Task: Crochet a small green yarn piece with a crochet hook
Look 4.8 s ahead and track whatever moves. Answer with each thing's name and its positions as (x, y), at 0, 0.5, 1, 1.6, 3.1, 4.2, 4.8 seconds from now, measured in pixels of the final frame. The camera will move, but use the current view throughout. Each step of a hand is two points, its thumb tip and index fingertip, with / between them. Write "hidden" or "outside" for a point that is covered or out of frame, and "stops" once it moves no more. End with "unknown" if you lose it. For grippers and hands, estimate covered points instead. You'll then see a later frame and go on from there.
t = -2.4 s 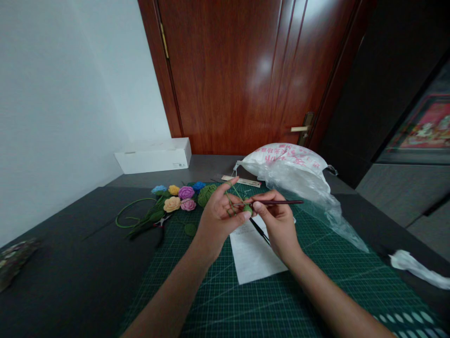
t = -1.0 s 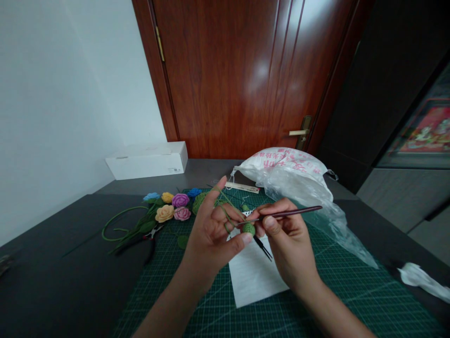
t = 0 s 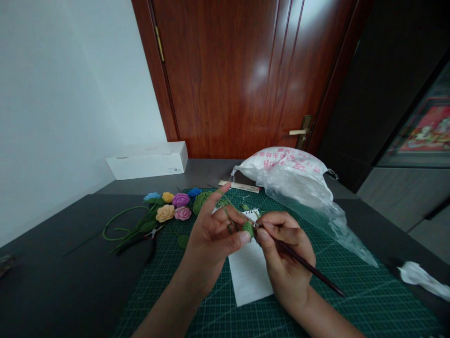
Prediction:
dark red crochet hook: (295, 256) (294, 247) (290, 232) (287, 213) (330, 292) (286, 246) (305, 271)
left hand: (252, 236)/(230, 185) (255, 237)/(229, 183) (253, 239)/(245, 194) (254, 246)/(242, 189) (259, 246)/(238, 190) (258, 243)/(225, 187) (249, 226)/(222, 182)
right hand: (260, 232)/(264, 238) (261, 229)/(268, 239) (264, 228)/(266, 229) (276, 216)/(275, 219) (275, 244)/(263, 243) (268, 237)/(278, 247) (266, 240)/(264, 243)

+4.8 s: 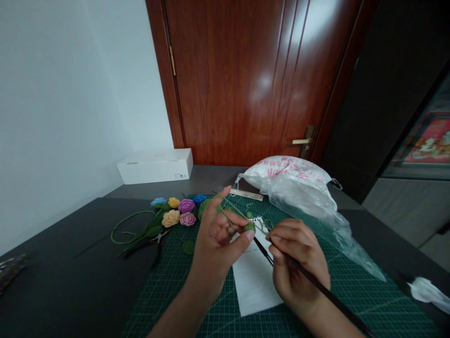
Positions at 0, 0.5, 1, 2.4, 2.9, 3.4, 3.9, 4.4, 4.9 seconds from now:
dark red crochet hook: (309, 277) (280, 219) (301, 271) (287, 215) (285, 215) (316, 219) (335, 254) (320, 251) (298, 229)
small green crochet piece: (249, 229) (251, 232) (257, 237) (260, 238) (259, 240) (260, 243) (259, 242) (252, 233) (248, 232)
left hand: (255, 232)/(229, 190) (255, 234)/(240, 194) (260, 238)/(253, 206) (260, 234)/(253, 204) (265, 246)/(254, 204) (264, 248)/(256, 207) (265, 248)/(253, 205) (258, 242)/(238, 199) (254, 239)/(238, 201)
right hand: (272, 247)/(270, 249) (272, 214)/(274, 227) (269, 236)/(267, 243) (280, 217)/(273, 220) (287, 214)/(281, 218) (298, 223)/(295, 225) (298, 249)/(295, 243) (290, 242)/(288, 241) (281, 224)/(283, 232)

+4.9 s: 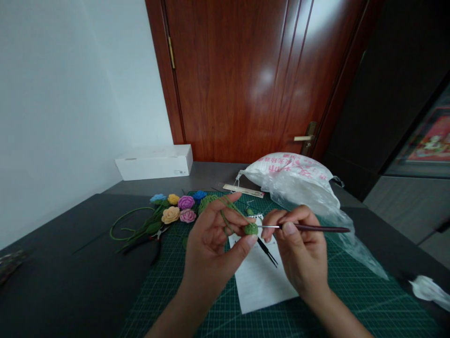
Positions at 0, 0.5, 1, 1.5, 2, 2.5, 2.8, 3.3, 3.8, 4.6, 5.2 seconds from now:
dark red crochet hook: (304, 227) (299, 225) (304, 223) (291, 221) (288, 220) (266, 222) (263, 223) (284, 220) (318, 226) (334, 272) (299, 278)
small green crochet piece: (251, 230) (250, 229) (250, 230) (251, 230) (250, 230) (254, 230) (255, 232) (258, 240) stops
left hand: (257, 237)/(240, 198) (257, 236)/(242, 198) (255, 235)/(243, 199) (257, 237)/(243, 198) (257, 235)/(246, 201) (257, 236)/(246, 200) (260, 240)/(253, 217) (264, 248)/(249, 199) (266, 250)/(249, 201) (261, 239)/(246, 202) (265, 243)/(242, 198)
right hand: (285, 222)/(288, 230) (284, 220)/(285, 228) (283, 219)/(287, 226) (280, 215)/(282, 227) (278, 213)/(280, 226) (270, 213)/(268, 223) (265, 216)/(262, 225) (283, 210)/(278, 224) (301, 221)/(299, 231) (281, 249)/(282, 254) (273, 249)/(277, 268)

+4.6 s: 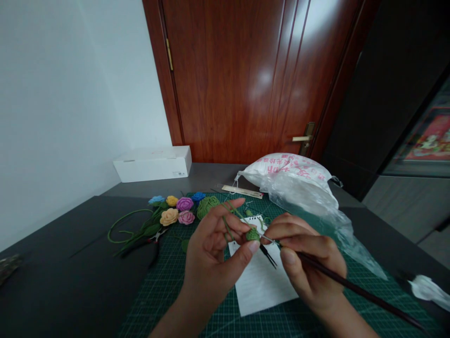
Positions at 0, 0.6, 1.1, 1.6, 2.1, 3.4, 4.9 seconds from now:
dark red crochet hook: (330, 274) (297, 280) (309, 280) (317, 234) (282, 219) (307, 243) (285, 219)
left hand: (258, 241)/(243, 203) (262, 245)/(239, 199) (256, 235)/(231, 192) (252, 234)/(239, 196) (248, 231)/(249, 202) (257, 237)/(253, 203) (263, 242)/(254, 208)
right hand: (278, 252)/(279, 257) (271, 251)/(274, 270) (274, 252)/(277, 257) (289, 227)/(284, 233) (280, 214)/(279, 232) (275, 233)/(275, 236) (280, 219)/(276, 221)

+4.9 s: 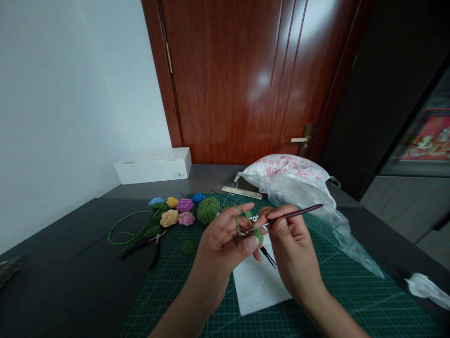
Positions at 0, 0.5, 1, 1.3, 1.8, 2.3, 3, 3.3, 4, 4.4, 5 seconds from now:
dark red crochet hook: (283, 218) (285, 216) (294, 211) (312, 215) (342, 287) (313, 263) (297, 288) (294, 293) (292, 289) (316, 278) (275, 219)
small green crochet piece: (257, 238) (256, 239) (256, 240) (256, 240) (254, 236) (248, 233) (249, 234) (251, 236) (251, 231) stops
left hand: (262, 240)/(253, 208) (266, 245)/(252, 208) (266, 248)/(253, 209) (269, 249)/(253, 212) (267, 247)/(249, 210) (259, 242)/(238, 207) (256, 238)/(241, 207) (259, 241)/(243, 207) (258, 235)/(236, 193) (254, 232)/(236, 194) (256, 232)/(246, 202)
right hand: (278, 218)/(274, 220) (284, 216)/(277, 220) (290, 214)/(283, 218) (294, 222)/(286, 224) (271, 256)/(264, 260) (275, 245)/(281, 248) (267, 254)/(258, 249) (269, 256)/(260, 252) (269, 248)/(261, 258) (274, 247)/(272, 251) (271, 211)/(269, 222)

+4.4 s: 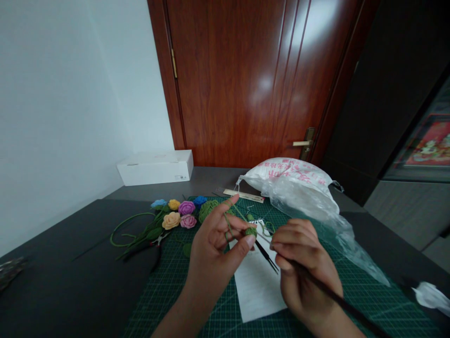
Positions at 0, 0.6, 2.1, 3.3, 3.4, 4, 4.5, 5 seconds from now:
dark red crochet hook: (320, 284) (278, 224) (288, 224) (304, 223) (306, 221) (283, 226) stops
small green crochet piece: (251, 232) (252, 232) (254, 237) (259, 245) (259, 246) (254, 239) (259, 240) (259, 241)
left hand: (256, 236)/(239, 198) (259, 236)/(249, 205) (261, 245)/(251, 210) (259, 243)/(255, 201) (258, 244)/(257, 204) (269, 252)/(256, 212) (255, 233)/(260, 212) (268, 252)/(260, 217)
right hand: (277, 252)/(275, 256) (273, 215)/(272, 226) (283, 219)/(280, 234) (292, 225)/(285, 227) (297, 223)/(289, 227) (267, 228)/(270, 231) (275, 223)/(273, 224) (271, 227)/(270, 228)

